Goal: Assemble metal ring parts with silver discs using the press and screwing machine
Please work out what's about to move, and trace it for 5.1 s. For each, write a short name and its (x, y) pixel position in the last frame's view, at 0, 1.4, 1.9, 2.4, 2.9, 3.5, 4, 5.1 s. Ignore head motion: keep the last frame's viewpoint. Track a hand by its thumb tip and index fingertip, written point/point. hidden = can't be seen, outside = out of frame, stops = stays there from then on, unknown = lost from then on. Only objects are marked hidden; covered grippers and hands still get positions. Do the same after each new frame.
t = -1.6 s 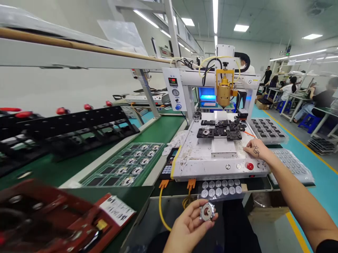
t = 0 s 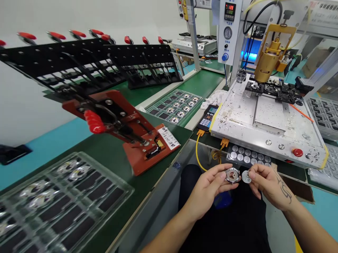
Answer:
metal ring part: (232, 175) (233, 177) (235, 178) (235, 176) (231, 177) (231, 170) (227, 169) (177, 125)
silver disc: (246, 176) (236, 179) (237, 179) (236, 176) (234, 173) (231, 170) (227, 169) (177, 125)
left hand: (184, 175)/(189, 170) (191, 181)/(193, 173) (192, 181)/(195, 174) (195, 186)/(195, 175) (188, 184)/(189, 169) (185, 180)/(184, 177) (185, 179)/(181, 179) (74, 153)/(75, 158)
right hand: (204, 175)/(207, 184) (195, 180)/(199, 186) (196, 180)/(200, 186) (198, 180)/(203, 186) (189, 182)/(188, 180) (188, 177)/(186, 177) (184, 186)/(180, 168) (129, 153)/(126, 146)

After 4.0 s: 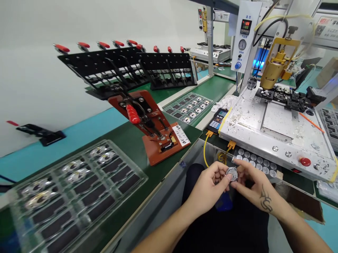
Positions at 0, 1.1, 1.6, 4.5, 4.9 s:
metal ring part: (232, 174) (186, 127) (180, 122) hidden hidden
metal ring part: hidden hidden hidden (126, 125) (251, 182)
silver disc: (232, 174) (186, 127) (180, 122) hidden hidden
left hand: (190, 178)/(186, 178) (99, 143)/(99, 147) (121, 154)/(119, 151) (67, 157)/(63, 160) (156, 167)/(163, 167)
right hand: (189, 185)/(186, 167) (141, 149)/(139, 142) (132, 146)/(133, 140) (183, 166)/(176, 161) (160, 175)/(159, 154)

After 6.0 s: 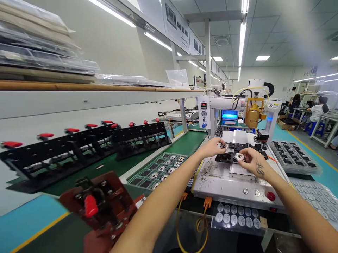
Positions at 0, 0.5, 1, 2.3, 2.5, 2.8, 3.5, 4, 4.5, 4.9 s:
metal ring part: (223, 146) (200, 157) (197, 171) (207, 227) (201, 222) (194, 221) (190, 225) (194, 226) (197, 224) (191, 216)
metal ring part: (240, 157) (222, 154) hidden (222, 142) hidden hidden hidden hidden hidden hidden
silver disc: hidden hidden hidden (254, 206) (232, 218) (222, 218) (209, 227) (207, 229) (209, 224) (204, 216)
left hand: (182, 155)/(181, 150) (164, 168)/(165, 158) (166, 182)/(166, 168) (173, 244)/(170, 223) (167, 236)/(171, 223) (162, 240)/(170, 228) (163, 251)/(170, 234) (165, 252)/(172, 234) outside/(173, 238) (165, 248)/(163, 235)
right hand: (195, 164)/(195, 159) (180, 162)/(181, 158) (181, 158)/(182, 156) (206, 205)/(207, 205) (188, 224)/(187, 221) (182, 230)/(186, 232) (174, 243)/(180, 252) (174, 246)/outside (174, 250)/(178, 249) (168, 238)/(172, 241)

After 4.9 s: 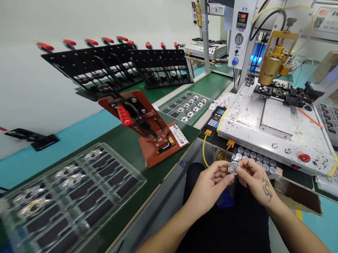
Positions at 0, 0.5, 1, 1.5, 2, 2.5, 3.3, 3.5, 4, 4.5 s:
metal ring part: hidden hidden hidden (168, 129) (166, 126) (118, 140) hidden hidden hidden hidden
metal ring part: (233, 168) (228, 169) (214, 143) (189, 127) (178, 121) (169, 125) (162, 119) stops
silver disc: hidden hidden hidden (168, 129) (166, 126) (118, 140) hidden hidden hidden hidden
silver disc: (233, 168) (228, 169) (214, 143) (189, 127) (178, 121) (169, 125) (162, 119) stops
red-handled press lever: (125, 117) (125, 117) (134, 71) (141, 38) (134, 51) stops
left hand: (189, 177)/(186, 167) (185, 175)/(182, 176) (111, 126)/(115, 135) outside (122, 152)/(120, 150) (65, 176)/(68, 166) unknown
right hand: (192, 171)/(192, 173) (185, 182)/(183, 165) (175, 167)/(171, 156) (143, 153)/(140, 144) (130, 147)/(127, 142) (124, 152)/(123, 148) (122, 150)/(117, 148) stops

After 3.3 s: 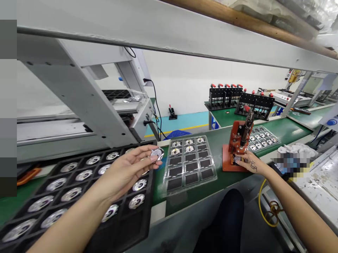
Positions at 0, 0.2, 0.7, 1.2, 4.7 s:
metal ring part: (157, 155) (162, 158) (167, 159) (166, 161) hidden
silver disc: (157, 154) (162, 157) (167, 159) (166, 160) hidden
left hand: (118, 160)/(116, 151) (122, 162)/(121, 155) (129, 163)/(128, 157) (128, 164)/(127, 158) (176, 159)/(177, 160)
right hand: (193, 164)/(190, 161) (193, 165)/(189, 160) (193, 166)/(189, 162) (193, 165)/(190, 161) (270, 234)/(246, 220)

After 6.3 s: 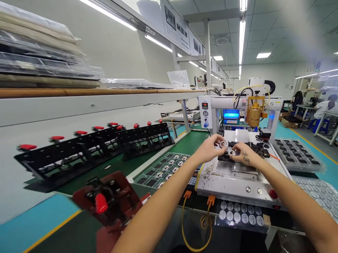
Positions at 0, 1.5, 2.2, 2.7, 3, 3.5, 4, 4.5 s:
metal ring part: (223, 144) (273, 240) (272, 243) (263, 242) (245, 235) (238, 235) stops
metal ring part: (232, 152) (225, 151) (225, 151) hidden hidden hidden hidden hidden
silver disc: hidden hidden hidden (277, 233) (258, 224) (245, 232) (232, 233) (230, 231)
left hand: (181, 153)/(179, 146) (211, 242)/(214, 228) (211, 241)/(214, 229) (211, 244)/(205, 224) (196, 234)/(195, 224) (187, 239)/(192, 227) (187, 243)/(192, 228) (188, 243)/(193, 229)
right hand: (188, 161)/(189, 156) (221, 221)/(217, 219) (231, 242)/(225, 239) (221, 225)/(219, 222) (211, 222)/(214, 229) (205, 233)/(210, 246) (195, 238)/(198, 249) (196, 239)/(198, 249)

